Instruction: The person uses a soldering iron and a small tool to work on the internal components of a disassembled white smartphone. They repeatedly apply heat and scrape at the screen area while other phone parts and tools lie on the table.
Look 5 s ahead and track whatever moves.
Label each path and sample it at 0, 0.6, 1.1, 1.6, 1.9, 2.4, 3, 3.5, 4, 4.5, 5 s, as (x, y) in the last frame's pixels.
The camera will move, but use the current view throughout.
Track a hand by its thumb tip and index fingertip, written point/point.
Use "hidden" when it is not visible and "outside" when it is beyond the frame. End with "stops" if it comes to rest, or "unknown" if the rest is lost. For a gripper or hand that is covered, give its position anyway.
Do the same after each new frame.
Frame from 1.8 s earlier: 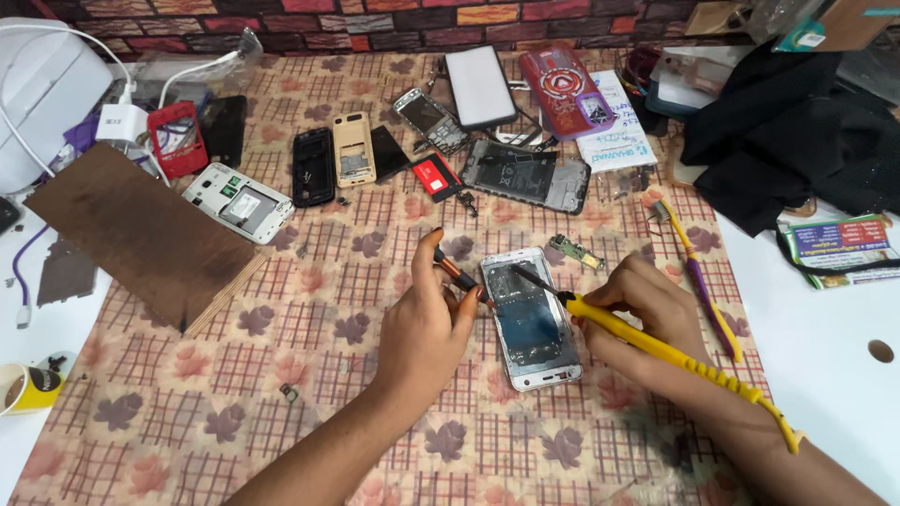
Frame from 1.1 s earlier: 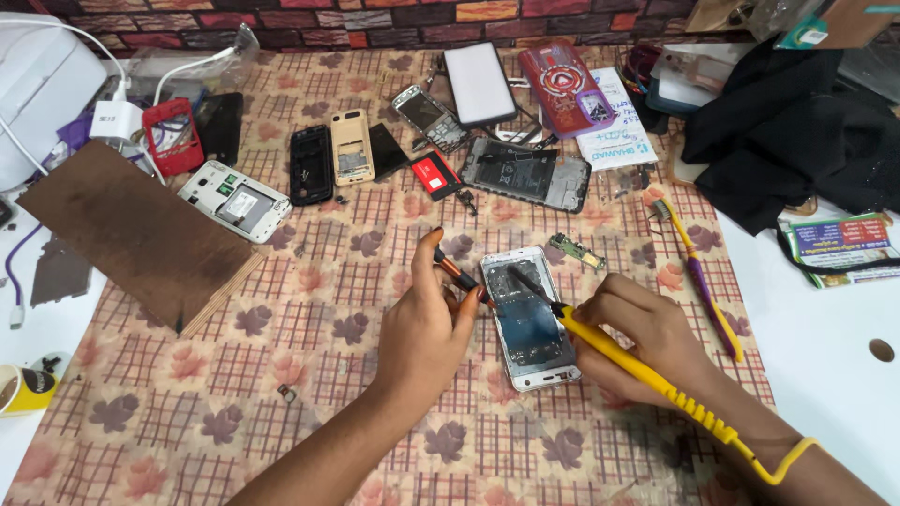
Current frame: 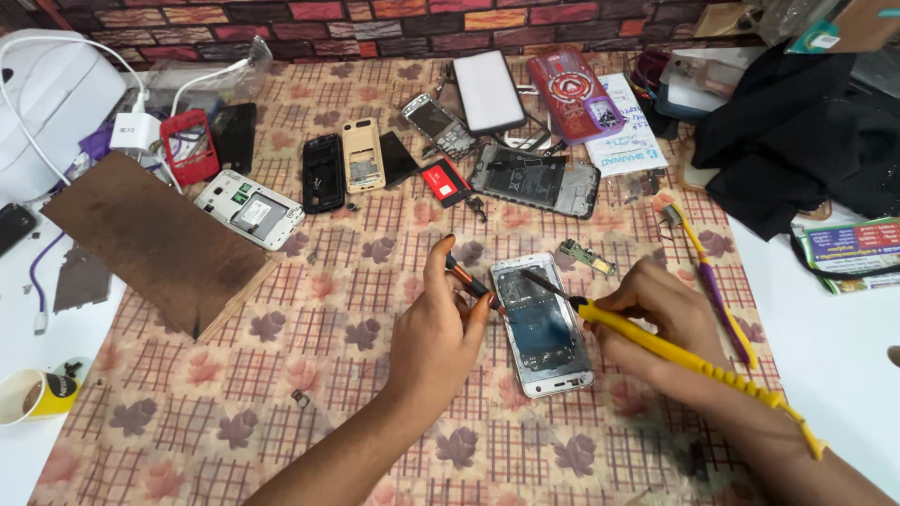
yellow soldering iron: (644, 339) (660, 316) (668, 312) (649, 338) (651, 348) (662, 322) (668, 309) (702, 260) outside (695, 216) (664, 234)
right hand: (608, 337)/(608, 313) (614, 306)/(627, 299) (623, 304)/(639, 301) (612, 334)/(606, 310) (615, 339)/(614, 321) (617, 316)/(627, 309) (624, 305)/(634, 298) (655, 274)/(646, 248) outside (629, 227)/(637, 231) (604, 232)/(613, 240)

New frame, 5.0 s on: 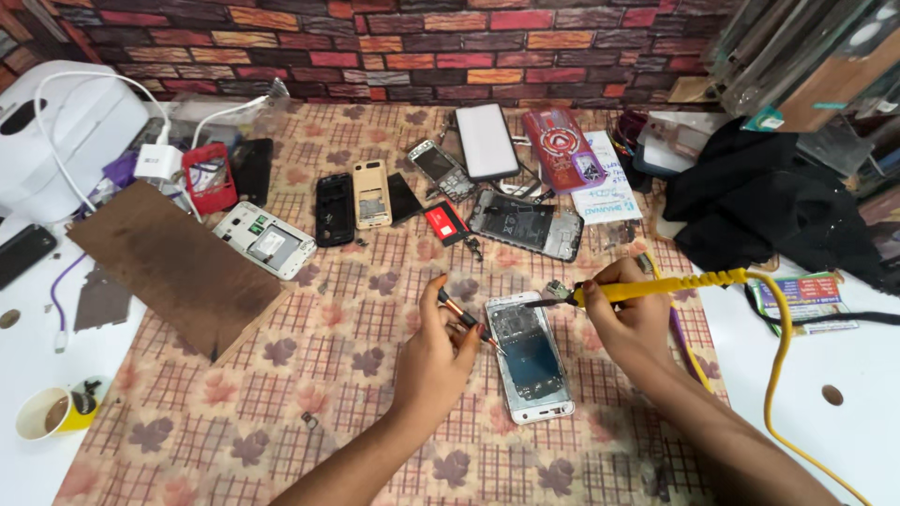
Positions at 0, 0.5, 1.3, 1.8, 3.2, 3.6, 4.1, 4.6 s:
yellow soldering iron: (640, 288) (635, 297) (632, 308) (633, 307) (623, 327) (626, 320) (628, 307) (627, 326)
right hand: (588, 282)/(596, 289) (585, 290)/(593, 297) (583, 299)/(589, 302) (584, 299)/(590, 305) (579, 311)/(585, 316) (583, 307)/(589, 316) (585, 300)/(586, 307) (580, 310)/(588, 315)

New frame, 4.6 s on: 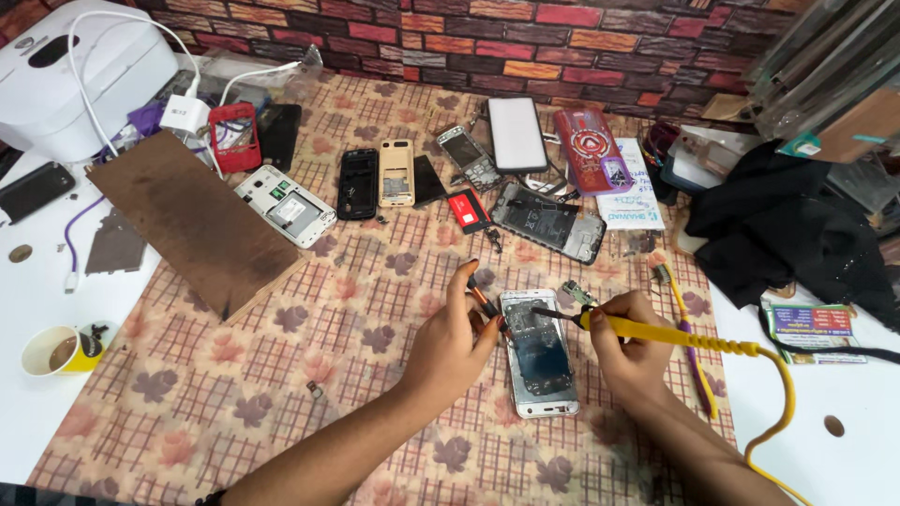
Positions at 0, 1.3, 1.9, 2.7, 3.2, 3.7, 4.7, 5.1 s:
yellow soldering iron: (643, 332) (615, 366) (620, 368) (630, 353) (628, 349) stops
right hand: (597, 311)/(604, 317) (574, 337)/(583, 335) (574, 336)/(582, 335) (583, 328)/(593, 331) stops

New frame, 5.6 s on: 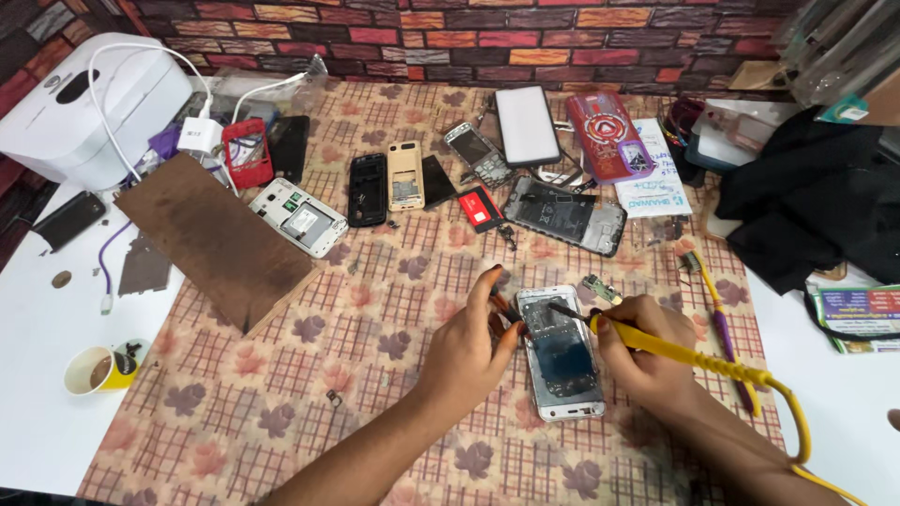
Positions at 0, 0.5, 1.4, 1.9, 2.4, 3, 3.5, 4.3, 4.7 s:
yellow soldering iron: (651, 343) (650, 355) (660, 346) (662, 345) (663, 347) (662, 335) (667, 315) (670, 315) (682, 286)
right hand: (603, 319)/(613, 322) (608, 326)/(616, 326) (612, 319)/(623, 322) (610, 324)/(620, 327) (609, 322)/(616, 325) (609, 315)/(618, 321) (615, 303)/(620, 313) (619, 299)/(628, 308) (640, 281)/(639, 291)

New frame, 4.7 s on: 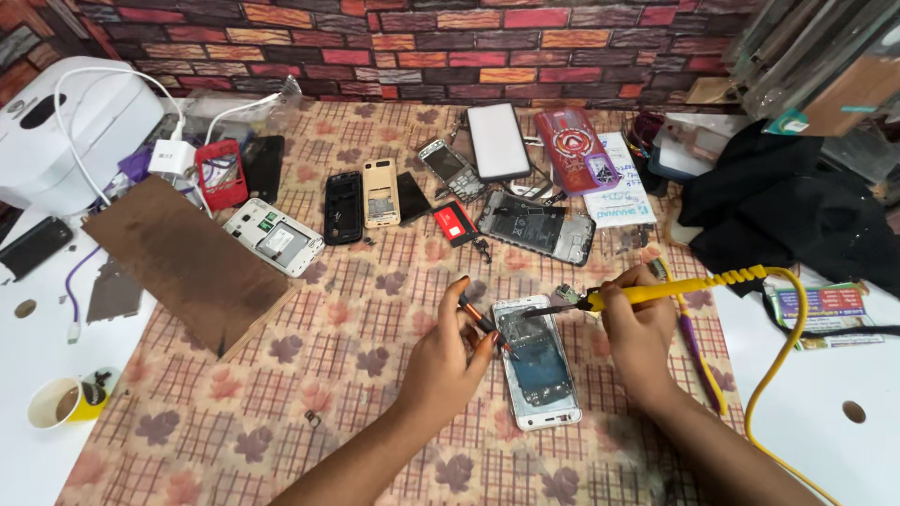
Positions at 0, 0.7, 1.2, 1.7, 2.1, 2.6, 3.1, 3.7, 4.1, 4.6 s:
yellow soldering iron: (648, 292) (641, 315) (645, 299) (682, 308) (667, 317) (667, 324) (616, 338) stops
right hand: (609, 288)/(609, 298) (593, 303)/(600, 312) (601, 291)/(602, 298) (636, 300)/(638, 304) (621, 313)/(626, 317) (620, 314)/(622, 316) (566, 329)/(576, 326) (561, 332)/(573, 327) stops

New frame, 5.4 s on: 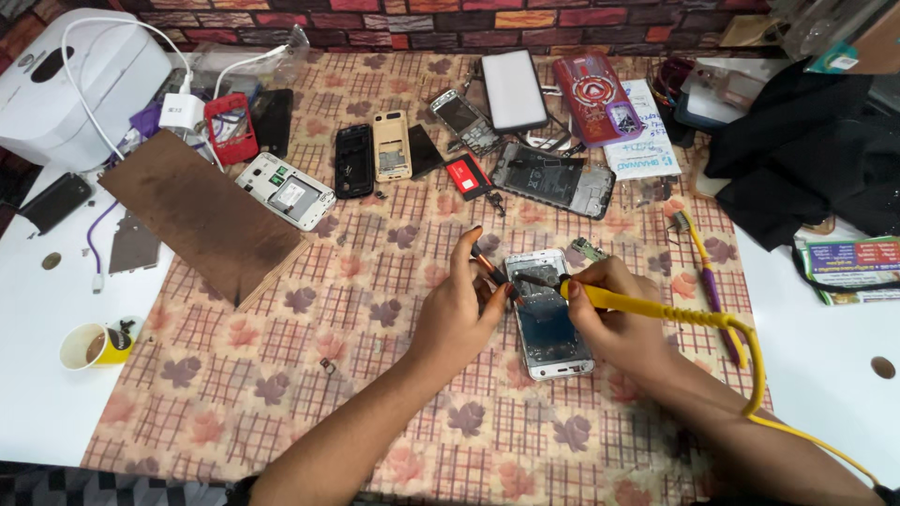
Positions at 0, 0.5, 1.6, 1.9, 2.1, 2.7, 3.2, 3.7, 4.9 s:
yellow soldering iron: (624, 304) (623, 311) (658, 265) (639, 297) (628, 316) (651, 262) (632, 293) (632, 295) (641, 275)
small orange and black screwdriver: (492, 270) (490, 269) (479, 270) stops
left hand: (505, 291)/(473, 229) (504, 290)/(474, 229) (493, 287)/(458, 234) (491, 288)/(450, 239) stops
right hand: (572, 289)/(582, 286) (570, 293)/(582, 292) (611, 257)/(611, 264) (585, 283)/(593, 285) (574, 300)/(588, 293) (601, 256)/(603, 262) (579, 282)/(589, 284) (580, 284)/(587, 285) (592, 267)/(597, 277)

